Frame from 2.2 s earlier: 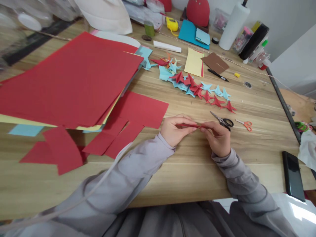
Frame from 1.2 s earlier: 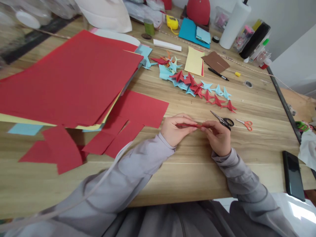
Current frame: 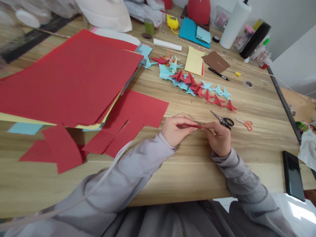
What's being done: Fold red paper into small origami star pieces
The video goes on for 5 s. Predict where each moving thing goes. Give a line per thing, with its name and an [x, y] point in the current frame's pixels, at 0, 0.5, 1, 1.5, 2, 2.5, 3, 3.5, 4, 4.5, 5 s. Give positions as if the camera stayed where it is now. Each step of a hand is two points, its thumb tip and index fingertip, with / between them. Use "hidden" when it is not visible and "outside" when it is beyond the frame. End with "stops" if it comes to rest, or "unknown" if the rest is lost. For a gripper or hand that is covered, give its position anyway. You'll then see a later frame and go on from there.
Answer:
red folded paper star: [195, 126] [194, 126] [195, 125] [197, 128] [196, 124] [197, 124] [201, 122] [194, 116] [196, 118] [196, 120] [196, 122]
left hand: [199, 129]/[198, 125] [199, 129]/[198, 125] [199, 128]/[198, 124] [199, 131]/[199, 128] [200, 127]/[197, 123] [201, 127]/[197, 122] [201, 128]/[199, 122] [197, 124]/[190, 119] [198, 117]/[194, 120] [199, 121]/[191, 123] [197, 115]/[193, 121]
right hand: [203, 128]/[200, 130] [203, 127]/[202, 130] [202, 128]/[203, 122] [207, 124]/[208, 120] [206, 125]/[206, 121] [199, 131]/[200, 125] [203, 122]/[203, 121] [190, 118]/[194, 124] [199, 116]/[197, 127] [202, 115]/[197, 131] [202, 117]/[198, 132]

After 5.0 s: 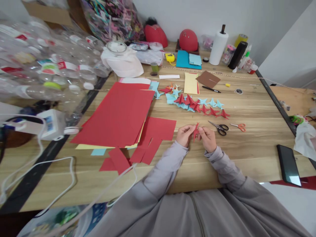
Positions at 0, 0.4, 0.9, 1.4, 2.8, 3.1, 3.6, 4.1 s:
red folded paper star: [196, 132] [196, 129] [195, 130] [193, 127] [191, 125] [196, 127] stops
left hand: [196, 126]/[194, 131] [194, 127]/[194, 127] [195, 128]/[193, 130] [193, 127]/[191, 125] [195, 129]/[188, 126] [197, 132]/[198, 127] [196, 132]/[198, 128] [197, 133]/[199, 130]
right hand: [200, 128]/[199, 139] [193, 133]/[194, 140] [193, 134]/[195, 140] [193, 133]/[194, 138] [195, 135]/[193, 136] [198, 133]/[196, 129] [199, 132]/[195, 131] [201, 132]/[197, 131]

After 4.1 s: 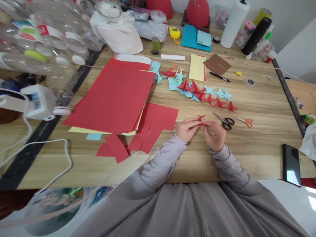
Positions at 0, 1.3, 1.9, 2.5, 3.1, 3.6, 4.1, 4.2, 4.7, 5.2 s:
black-handled scissors: [225, 121] [215, 130] [211, 141] [210, 144] stops
right hand: [205, 126]/[201, 124] [217, 138]/[215, 130] [222, 140]/[204, 141] [209, 146]/[204, 145] stops

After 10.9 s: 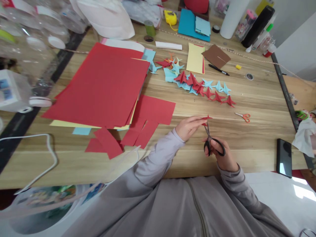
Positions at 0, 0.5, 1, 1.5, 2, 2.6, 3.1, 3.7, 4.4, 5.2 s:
right hand: [210, 140]/[203, 143] [209, 142]/[203, 144] [207, 145]/[202, 145] stops

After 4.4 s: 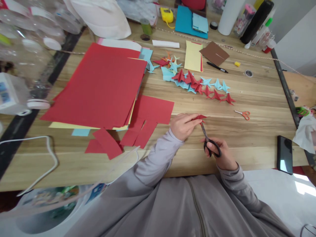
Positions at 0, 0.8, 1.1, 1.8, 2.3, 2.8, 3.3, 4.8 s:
red folded paper star: [200, 118] [201, 118] [201, 118] [200, 118] [198, 115] stops
black-handled scissors: [208, 140] [208, 141] [207, 141] [207, 140] [208, 142] [223, 126] [226, 119] [226, 122]
left hand: [196, 122]/[202, 121] [196, 121]/[202, 121] [195, 122]/[202, 121] [196, 121]/[202, 121] [195, 118]/[200, 117] [199, 116]/[195, 113] [199, 117]/[194, 113] [200, 120]/[199, 121]
right hand: [206, 144]/[201, 143] [206, 143]/[201, 143] [206, 144]/[201, 144] [206, 145]/[201, 145] [204, 147]/[204, 143] [225, 132]/[225, 126] [217, 126]/[214, 120] [199, 118]/[199, 121]

